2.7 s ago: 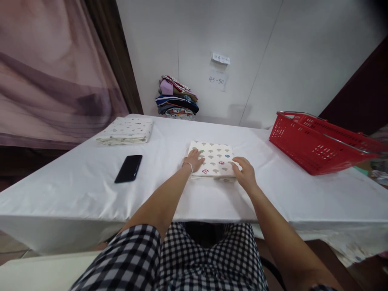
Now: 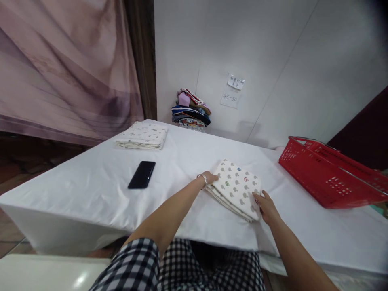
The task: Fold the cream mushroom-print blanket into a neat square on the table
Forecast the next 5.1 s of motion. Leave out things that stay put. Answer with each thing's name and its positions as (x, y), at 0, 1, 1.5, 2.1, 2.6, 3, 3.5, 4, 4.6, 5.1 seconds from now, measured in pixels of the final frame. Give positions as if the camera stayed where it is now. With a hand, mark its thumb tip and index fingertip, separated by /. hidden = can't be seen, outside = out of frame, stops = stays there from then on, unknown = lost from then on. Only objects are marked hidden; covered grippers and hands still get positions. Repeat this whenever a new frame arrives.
cream mushroom-print blanket: (235, 188) (217, 179) (218, 182) (220, 182) (220, 183) (220, 182) (219, 182) (219, 182) (216, 181) (215, 182)
left hand: (218, 179)/(213, 178) (196, 192)/(195, 188) (202, 203)/(198, 196) (198, 198)/(197, 193) (196, 203)/(201, 196) (200, 202)/(205, 196) (199, 200)/(204, 196) (206, 200)/(211, 194) (219, 198)/(215, 186) (218, 182)/(214, 179)
right hand: (252, 192)/(262, 190) (217, 183)/(216, 175) (211, 196)/(208, 189) (213, 199)/(206, 194) (212, 205)/(204, 198) (220, 203)/(215, 196) (241, 198)/(236, 194) (241, 204)/(235, 196) (234, 187)/(228, 184) (218, 183)/(219, 176)

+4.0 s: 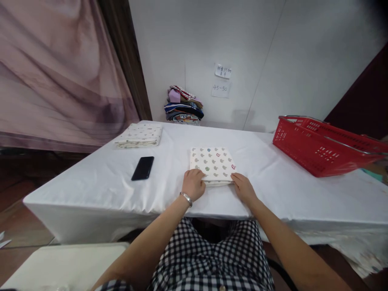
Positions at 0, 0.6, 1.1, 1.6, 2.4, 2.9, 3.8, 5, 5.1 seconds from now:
left hand: (201, 181)/(206, 176) (214, 179)/(211, 170) (212, 166)/(209, 164) (206, 163)/(202, 157) (205, 164)/(203, 158) (187, 157)/(187, 153) (190, 151)/(192, 150) (207, 167)/(204, 160) (208, 167)/(205, 160)
right hand: (235, 183)/(229, 176) (226, 168)/(221, 167) (213, 168)/(214, 162) (213, 160)/(215, 153) (210, 162)/(211, 157) (209, 164)/(210, 159) (207, 166)/(209, 158) (213, 170)/(212, 164) (218, 173)/(216, 168)

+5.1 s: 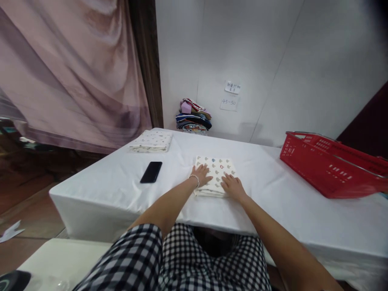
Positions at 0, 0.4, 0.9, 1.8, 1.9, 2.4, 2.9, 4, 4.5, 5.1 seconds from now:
left hand: (212, 176)/(210, 169) (220, 183)/(217, 175) unknown
right hand: (222, 183)/(221, 178) (229, 193)/(227, 186) (241, 181)/(239, 185) (237, 182)/(238, 186) (237, 180)/(238, 185) (234, 180)/(237, 185) (233, 183)/(234, 179) (212, 172)/(215, 165) (221, 179)/(225, 173) (229, 182)/(236, 175)

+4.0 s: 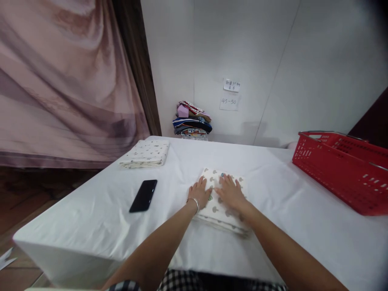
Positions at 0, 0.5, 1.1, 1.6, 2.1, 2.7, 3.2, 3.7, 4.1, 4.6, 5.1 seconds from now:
cream mushroom-print blanket: (221, 199) (222, 197) (222, 197) (215, 193) stops
left hand: (211, 188)/(207, 179) (209, 188)/(206, 179) (207, 186)/(199, 186) (200, 187)/(192, 186) (199, 194)/(190, 185) (199, 195)/(193, 186) (204, 193)/(198, 181) (204, 194)/(198, 183) (203, 193)/(198, 182) (238, 216)/(238, 203) (236, 213)/(237, 201)
right hand: (217, 190)/(220, 179) (229, 199)/(232, 189) (239, 201)/(246, 190) (232, 194)/(235, 182) (213, 202)/(215, 191) (214, 195)/(216, 190) (216, 194)/(215, 188) (228, 189)/(230, 181) (238, 204)/(245, 197) (244, 211)/(237, 210) (242, 217)/(244, 203)

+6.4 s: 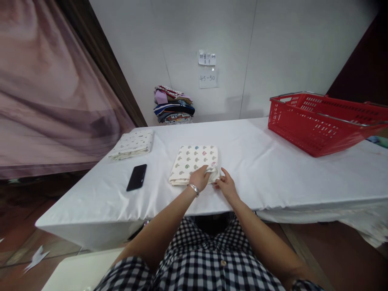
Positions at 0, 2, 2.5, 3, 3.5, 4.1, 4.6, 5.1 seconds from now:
left hand: (208, 173)/(209, 168) (189, 166)/(183, 160) (188, 166)/(183, 161) (194, 153)/(190, 148) (192, 153)/(187, 149) unknown

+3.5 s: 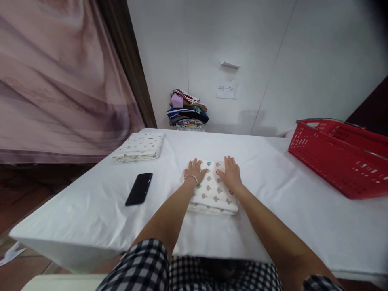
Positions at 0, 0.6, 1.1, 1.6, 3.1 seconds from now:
cream mushroom-print blanket: (213, 187) (213, 186) (210, 185) (208, 185) (221, 200)
right hand: (220, 171)/(225, 159) (216, 178)/(219, 169) (230, 202)/(235, 190) (243, 199)/(241, 195) (262, 202)/(254, 188)

